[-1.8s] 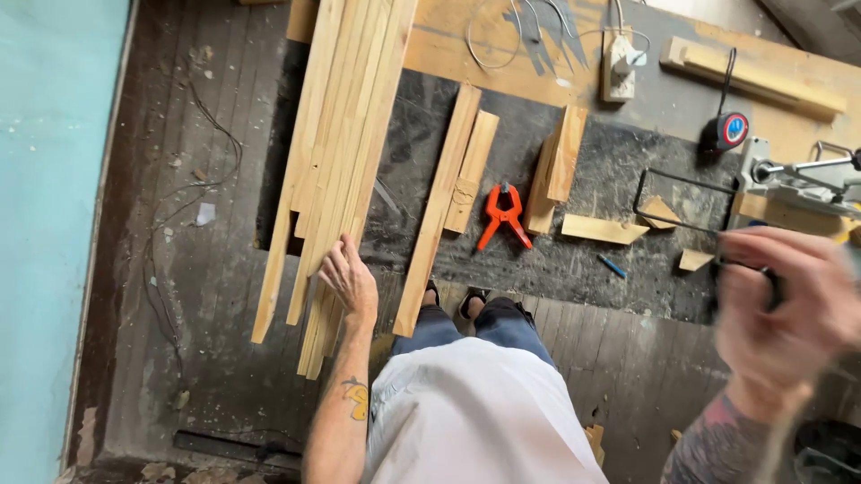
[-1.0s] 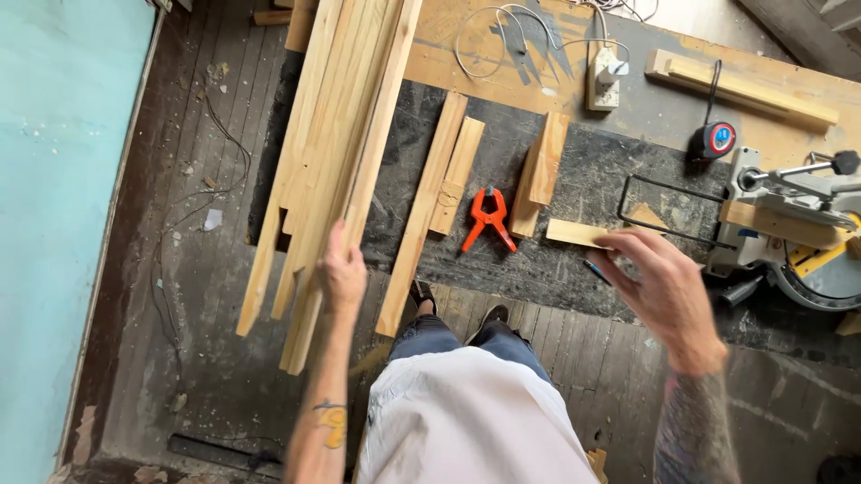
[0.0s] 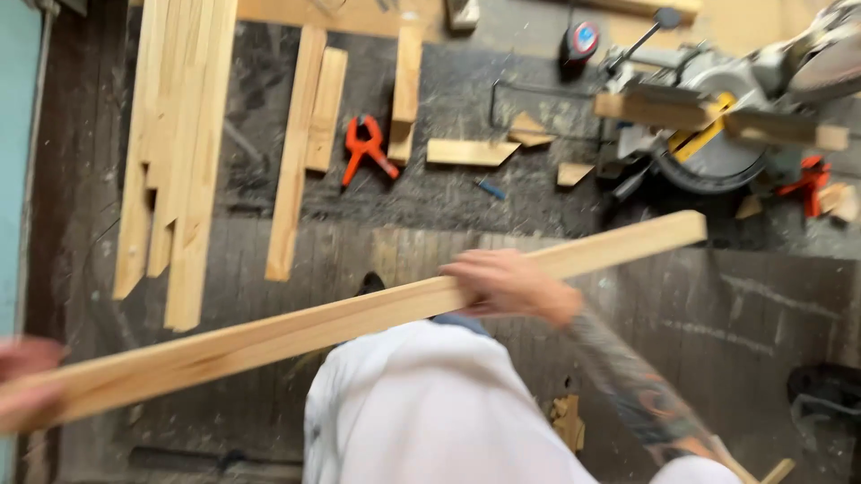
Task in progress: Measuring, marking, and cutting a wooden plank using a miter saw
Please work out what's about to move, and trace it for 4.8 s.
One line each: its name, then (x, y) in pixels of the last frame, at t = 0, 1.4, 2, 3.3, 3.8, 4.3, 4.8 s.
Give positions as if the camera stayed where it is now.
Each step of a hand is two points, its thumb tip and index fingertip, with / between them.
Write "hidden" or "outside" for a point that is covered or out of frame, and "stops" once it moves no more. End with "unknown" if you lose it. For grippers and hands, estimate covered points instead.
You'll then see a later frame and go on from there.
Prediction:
long wooden plank: (343, 320) (480, 285) (532, 233) (515, 222) stops
red and black tape measure: (580, 43) (580, 43) (580, 43) (580, 43) (582, 37) (539, 11) (422, 262)
right hand: (462, 319)/(443, 273) (560, 325)/(569, 299) (574, 240)/(570, 230) (558, 117)/(545, 103) (579, 39)/(572, 29) (532, 18)/(535, 15) (407, 267)/(412, 257)

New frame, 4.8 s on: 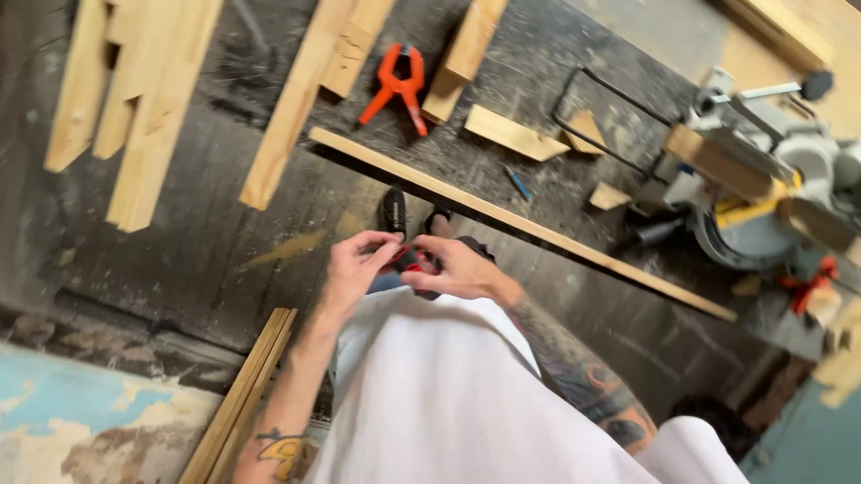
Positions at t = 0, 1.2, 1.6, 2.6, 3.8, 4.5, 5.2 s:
red and black tape measure: (417, 266) (498, 268) (540, 240) (550, 241) (553, 236) (553, 242) (753, 329)
left hand: (400, 248)/(399, 238) (320, 187)/(313, 180) (305, 140)/(295, 134) (397, 180)/(406, 154) (393, 175)/(408, 147) (480, 223)/(497, 206) (488, 228)/(495, 205)
right hand: (401, 277)/(408, 257) (477, 275)/(487, 261) (528, 252)/(528, 239) (537, 244)/(535, 237) (539, 242)/(537, 236) (556, 264)/(563, 240) (744, 340)/(741, 312)

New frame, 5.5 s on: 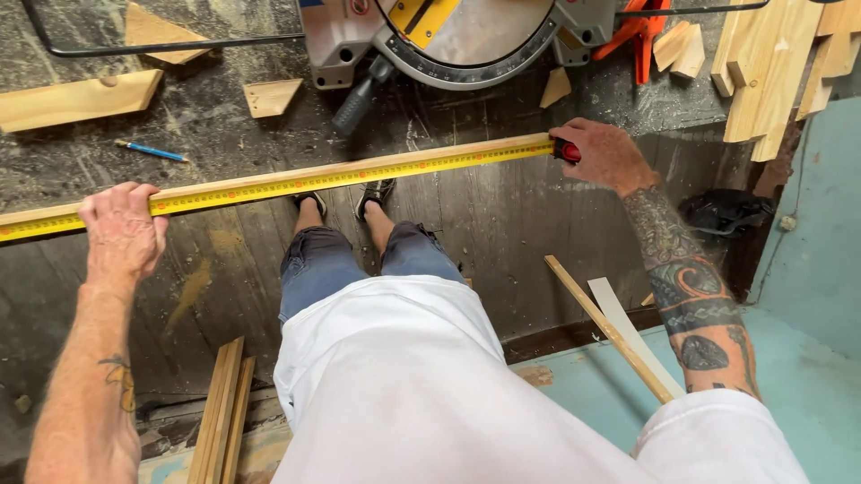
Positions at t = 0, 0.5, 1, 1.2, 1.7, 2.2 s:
red and black tape measure: (568, 149) (572, 141) (585, 136) (574, 138) (564, 140) (563, 146)
right hand: (561, 167)/(551, 130) (564, 157)/(558, 127) (575, 151)/(573, 122) (567, 153)/(564, 126) (545, 161)/(547, 123) (203, 164)/(204, 160)

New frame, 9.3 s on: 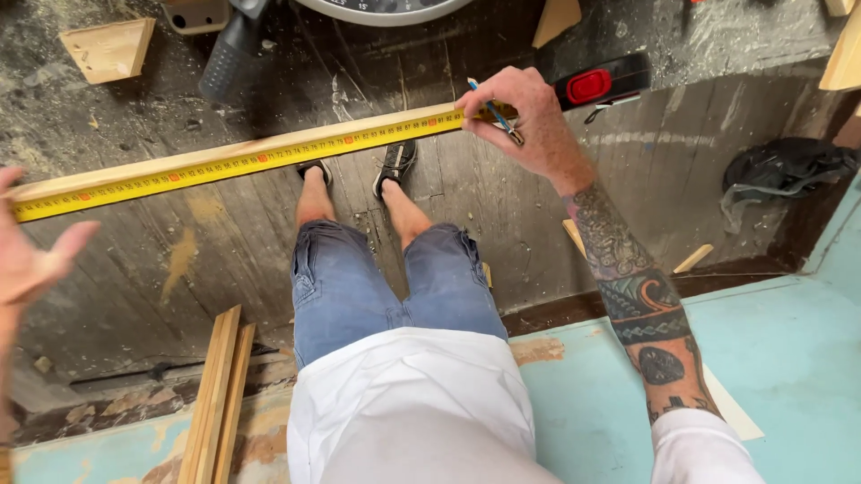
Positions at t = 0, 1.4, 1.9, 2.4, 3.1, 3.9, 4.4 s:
red and black tape measure: (601, 83) (572, 86) (516, 128) (450, 116) (436, 128) (395, 142) (560, 98)
blue pencil: (495, 112) (474, 105) (485, 116) (480, 104) (489, 119) (489, 121) (489, 111)
left hand: (91, 223)/(24, 169) (438, 124)/(425, 120) outside outside outside outside outside
right hand: (462, 119)/(469, 117) (455, 132)/(456, 112) (460, 132)/(460, 114) (453, 121)/(454, 100) (463, 139)/(465, 119) stops

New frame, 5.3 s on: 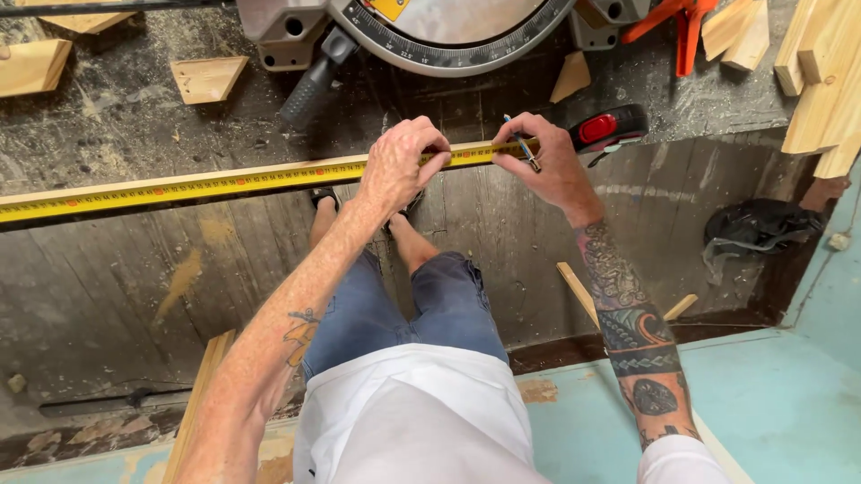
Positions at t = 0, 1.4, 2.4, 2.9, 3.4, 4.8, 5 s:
red and black tape measure: (608, 128) (612, 133) (611, 135) (611, 134) (612, 134) (604, 128) (572, 120)
blue pencil: (522, 144) (524, 167) (521, 170) (522, 169) (523, 169) (632, 115) (597, 106)
left hand: (448, 154)/(445, 155) (461, 156)/(445, 152) (462, 155)/(444, 152) (462, 153)/(444, 152) (462, 155)/(443, 152) (440, 156)/(418, 152) (365, 155)/(331, 155)
right hand: (494, 158)/(499, 141) (507, 165)/(505, 164) (508, 168)/(504, 166) (508, 167)/(505, 166) (509, 167)/(505, 167) (589, 155)/(599, 112) (551, 148)/(563, 103)

